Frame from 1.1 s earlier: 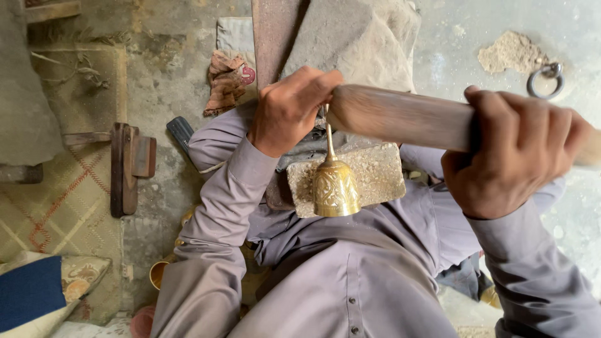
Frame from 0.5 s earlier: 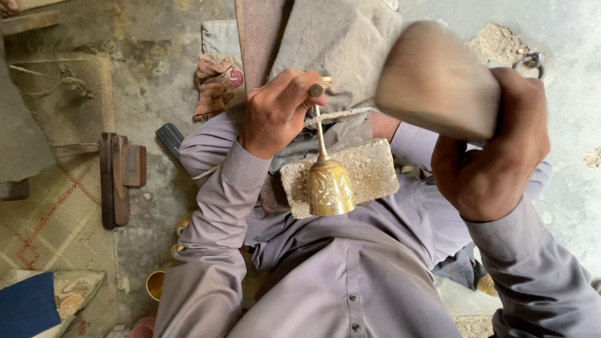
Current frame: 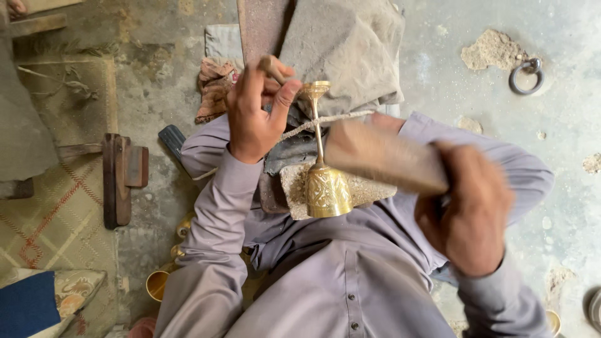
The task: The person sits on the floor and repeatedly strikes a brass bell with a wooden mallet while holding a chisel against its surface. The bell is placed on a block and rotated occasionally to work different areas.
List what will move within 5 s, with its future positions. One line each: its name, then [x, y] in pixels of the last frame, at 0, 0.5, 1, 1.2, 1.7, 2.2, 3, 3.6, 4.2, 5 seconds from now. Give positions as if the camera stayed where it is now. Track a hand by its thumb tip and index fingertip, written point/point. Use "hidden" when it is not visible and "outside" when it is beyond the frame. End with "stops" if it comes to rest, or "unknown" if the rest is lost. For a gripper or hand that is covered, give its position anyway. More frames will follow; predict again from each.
wooden mallet: [408, 164] [342, 233] [431, 125] [425, 122] [420, 116] [461, 99] [431, 110] [426, 96] [425, 107] [431, 106]
metal chisel: [277, 75] [317, 61] [313, 94] [312, 97] [305, 73] [333, 83] [316, 86] [299, 77] [309, 95] [312, 90]
left hand: [298, 84]/[287, 70] [327, 70]/[316, 54] [327, 96]/[316, 75] [321, 96]/[319, 80] [324, 82]/[313, 59] [334, 93]/[340, 66] [328, 93]/[331, 67] [324, 86]/[310, 67] [307, 94]/[313, 72] [308, 91]/[311, 71]
right hand: [435, 187]/[436, 147] [377, 247]/[353, 216] [427, 162]/[446, 125] [433, 144]/[455, 110] [432, 144]/[441, 105] [438, 128]/[456, 95] [430, 114]/[452, 85] [448, 124]/[457, 85] [412, 114]/[451, 85] [419, 115]/[449, 90]

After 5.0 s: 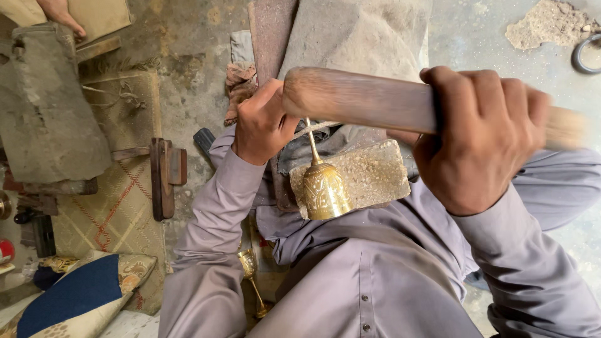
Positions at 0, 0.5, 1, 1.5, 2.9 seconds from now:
wooden mallet: [418, 108] [414, 79] [419, 104] [425, 103] [347, 248]
metal chisel: [301, 97] [303, 94] [310, 96] [318, 97] [296, 73]
left hand: [300, 98]/[298, 79] [311, 102]/[302, 79] [314, 101]/[315, 76] [316, 98]/[321, 78] [304, 86]/[292, 75]
right hand: [405, 117]/[436, 89] [423, 116]/[436, 80] [449, 117]/[443, 90] [441, 114]/[445, 97] [380, 254]/[348, 228]

